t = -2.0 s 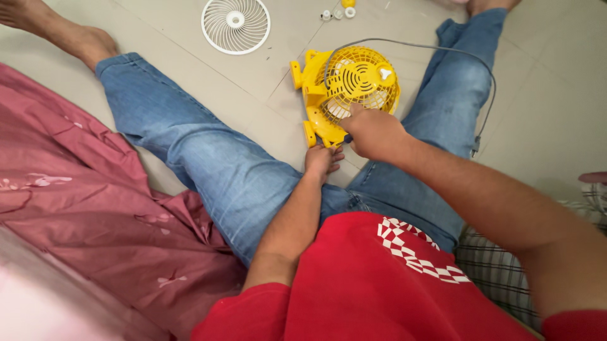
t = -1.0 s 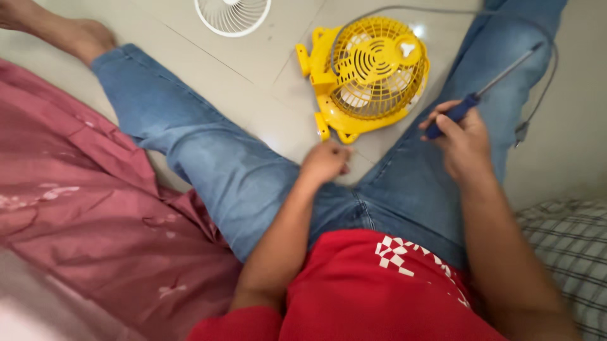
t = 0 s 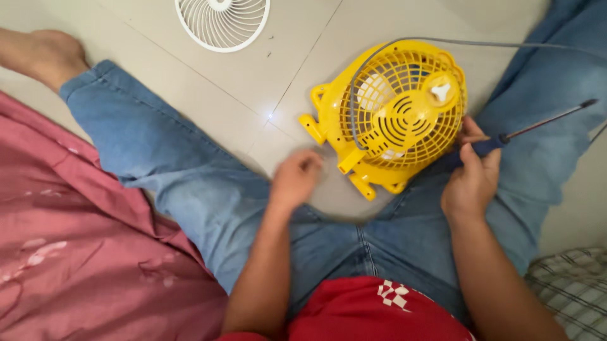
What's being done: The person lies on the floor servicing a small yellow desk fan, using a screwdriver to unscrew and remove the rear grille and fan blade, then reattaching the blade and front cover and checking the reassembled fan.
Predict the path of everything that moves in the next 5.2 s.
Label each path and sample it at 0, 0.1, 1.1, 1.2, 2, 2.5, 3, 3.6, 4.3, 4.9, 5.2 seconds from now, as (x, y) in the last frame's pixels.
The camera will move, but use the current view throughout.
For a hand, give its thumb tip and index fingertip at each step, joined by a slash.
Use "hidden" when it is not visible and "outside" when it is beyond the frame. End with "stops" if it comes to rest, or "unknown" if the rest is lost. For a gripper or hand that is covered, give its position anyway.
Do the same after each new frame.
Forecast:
yellow desk fan: (394, 116) (393, 115) (348, 118) stops
blue-handled screwdriver: (503, 140) (499, 141) (431, 134) (440, 143) (409, 221) (409, 224) (408, 226) (417, 235) (434, 231) stops
small metal screw: (271, 37) (271, 37) hidden hidden (354, 198) (350, 206) (350, 210) (362, 207) hidden hidden hidden
left hand: (317, 161)/(317, 158) (277, 116)/(274, 119) (254, 64)/(251, 61) (234, 80)/(236, 77) (348, 206)/(347, 193) (349, 207)/(348, 195) (348, 210)/(350, 199) (355, 205)/(355, 201) (359, 206)/(362, 200) (350, 201)/(354, 194) (348, 199)/(348, 194)
right hand: (464, 147)/(469, 139) (463, 147)/(470, 139) (411, 137)/(426, 136) (419, 146)/(432, 141) (425, 237)/(427, 223) (427, 236)/(428, 223) (427, 237)/(427, 225) (433, 250)/(435, 239) (446, 250)/(455, 237) stops

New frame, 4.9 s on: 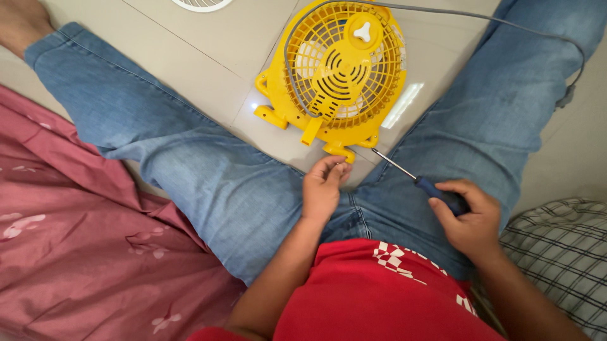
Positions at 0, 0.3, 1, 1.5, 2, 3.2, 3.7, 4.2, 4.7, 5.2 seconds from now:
blue-handled screwdriver: (421, 183) (420, 182) (419, 184) (418, 184) (417, 184) (358, 161) hidden hidden hidden hidden
left hand: (340, 165)/(343, 159) (339, 161)/(339, 156) (344, 161)/(344, 156) (345, 161)/(344, 156) (343, 164)/(339, 154) (364, 153)/(329, 135) (361, 141)/(336, 130) (360, 138)/(333, 127) stops
right hand: (432, 199)/(442, 186) (432, 199)/(441, 187) (431, 200)/(439, 187) (429, 200)/(437, 187) (430, 201)/(437, 188) (372, 185)/(369, 177) (360, 171)/(357, 161) (357, 167)/(356, 150) (357, 158)/(365, 139) (356, 162)/(362, 144)

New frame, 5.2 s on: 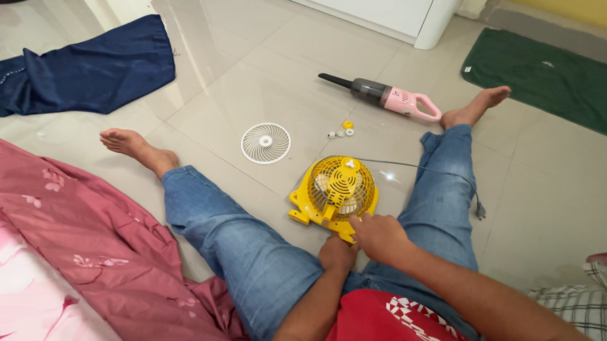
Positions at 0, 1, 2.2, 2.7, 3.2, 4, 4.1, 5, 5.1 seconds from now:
right hand: (359, 242)/(361, 227) (358, 242)/(371, 230) (363, 244)/(370, 228) (359, 248)/(377, 233) (361, 247)/(370, 228) (359, 247)/(375, 233) (359, 245)/(372, 231) (360, 246)/(371, 231) (362, 246)/(366, 230)

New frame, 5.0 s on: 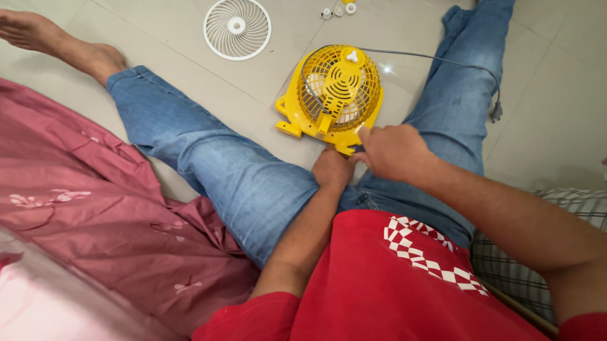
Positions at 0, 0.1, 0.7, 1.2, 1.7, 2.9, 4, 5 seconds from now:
blue-handled screwdriver: (359, 148) (359, 150) (358, 149) (359, 149) (366, 142) (408, 109) (411, 102) (405, 105)
left hand: (361, 156)/(333, 149) (359, 156)/(333, 148) (361, 157)/(334, 148) (359, 157)/(333, 150) (361, 157)/(335, 147) (273, 58)/(267, 55) (334, 156)/(331, 155) (335, 148)/(330, 146)
right hand: (359, 158)/(372, 141) (361, 158)/(368, 140) (361, 158)/(368, 138) (363, 162)/(371, 143) (370, 152)/(376, 135) (409, 129)/(412, 117) (411, 124)/(414, 113) (406, 127)/(409, 116)

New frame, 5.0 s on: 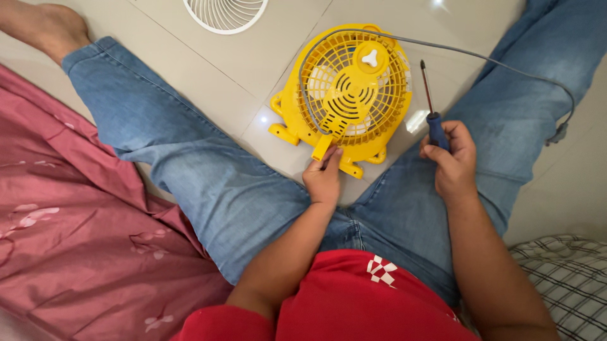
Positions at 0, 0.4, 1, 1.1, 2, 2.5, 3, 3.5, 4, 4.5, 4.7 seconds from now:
yellow desk fan: (346, 97) (347, 97) (347, 96) (352, 95) (361, 99) (363, 98) (361, 96) (358, 98) stops
blue-handled screwdriver: (433, 117) (430, 118) (433, 130) (433, 149) (378, 167) (366, 165) (373, 165) (372, 164) stops
left hand: (340, 151)/(336, 146) (338, 151)/(334, 148) (349, 154)/(347, 152) (360, 159)/(358, 160) (377, 166)/(374, 168) (365, 154)/(371, 160) (366, 150)/(371, 158) (365, 150)/(370, 160) stops
right hand: (428, 147)/(435, 133) (426, 147)/(433, 133) (439, 153)/(439, 141) (438, 165)/(442, 150) (392, 182)/(397, 174) (385, 183)/(387, 169) (378, 177)/(399, 165) (373, 179)/(398, 165) (363, 173)/(381, 158) (364, 174)/(385, 152) (361, 171)/(387, 159)

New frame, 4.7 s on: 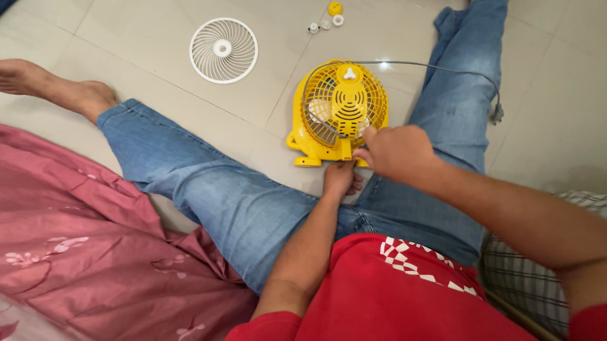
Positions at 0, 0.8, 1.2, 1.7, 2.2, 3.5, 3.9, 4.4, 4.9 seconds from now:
blue-handled screwdriver: (361, 148) (361, 148) (362, 144) (361, 148) (362, 147) (364, 149) (448, 73) (390, 106) (466, 107)
left hand: (355, 153)/(360, 166) (355, 154)/(360, 167) (354, 154)/(360, 168) (355, 154)/(360, 167) (354, 154)/(360, 168) (354, 153)/(361, 169) (356, 156)/(359, 171) (309, 138)/(297, 134) (388, 137)/(400, 123)
right hand: (357, 156)/(376, 142) (359, 157)/(374, 138) (358, 153)/(375, 139) (361, 156)/(371, 133) (359, 155)/(375, 138) (365, 160)/(372, 141) (457, 102)/(469, 88) (386, 124)/(389, 118) (459, 101)/(467, 96)

